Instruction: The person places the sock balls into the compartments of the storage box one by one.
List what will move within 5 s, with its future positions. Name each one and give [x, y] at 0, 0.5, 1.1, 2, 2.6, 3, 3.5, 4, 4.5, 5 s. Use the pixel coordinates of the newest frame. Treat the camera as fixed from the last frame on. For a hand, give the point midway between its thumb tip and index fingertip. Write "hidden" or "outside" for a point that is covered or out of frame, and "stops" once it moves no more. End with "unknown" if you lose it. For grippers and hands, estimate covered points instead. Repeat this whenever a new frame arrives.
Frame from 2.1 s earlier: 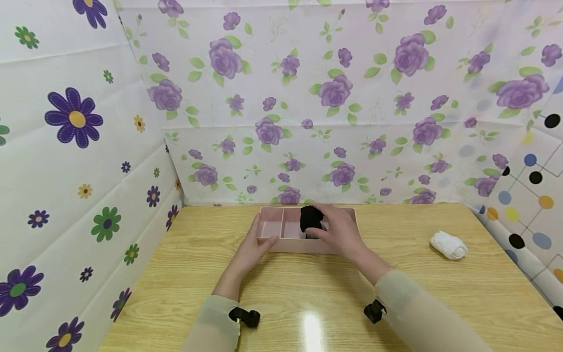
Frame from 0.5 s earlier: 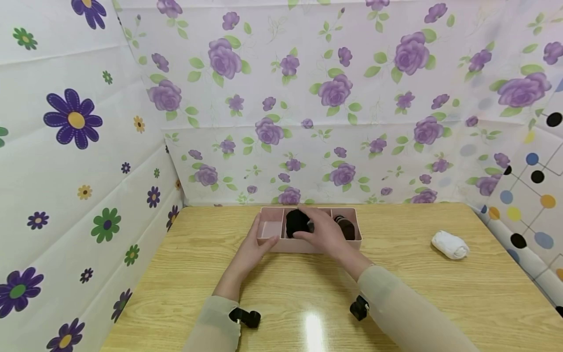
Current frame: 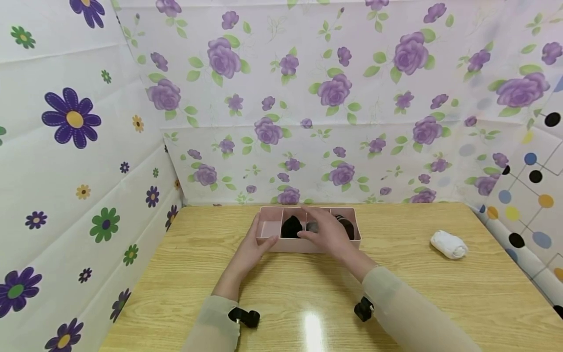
right hand: [296, 219] [307, 218] [329, 219] [362, 219] [391, 223] [408, 222] [423, 224] [430, 228] [432, 232] [430, 236]

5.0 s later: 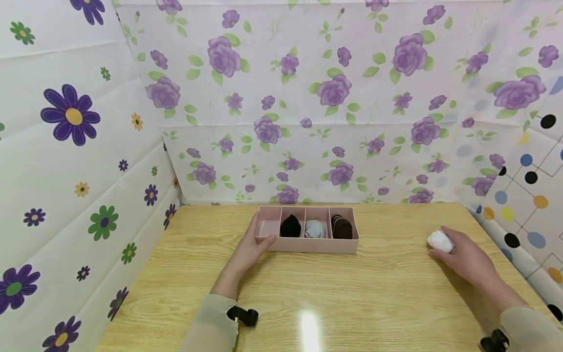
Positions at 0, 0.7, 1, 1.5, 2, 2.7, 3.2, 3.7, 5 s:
white sock ball: [443, 242] [444, 245] [444, 245] [434, 238] [412, 224] [373, 214] [352, 212] [331, 213] [287, 212]
right hand: [427, 235] [429, 240] [429, 240] [420, 233] [399, 220] [362, 211] [343, 209] [323, 210] [279, 209]

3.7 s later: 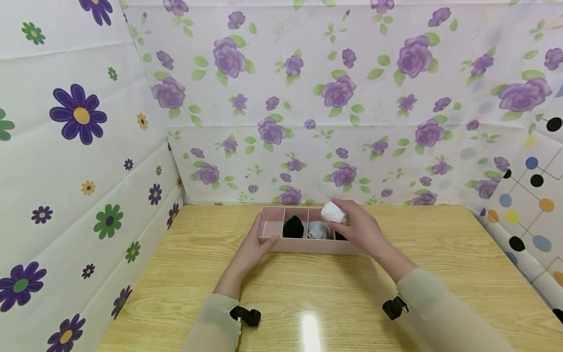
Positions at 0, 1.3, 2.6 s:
white sock ball: [334, 214] [291, 212] [271, 225]
right hand: [326, 211] [282, 210] [279, 210]

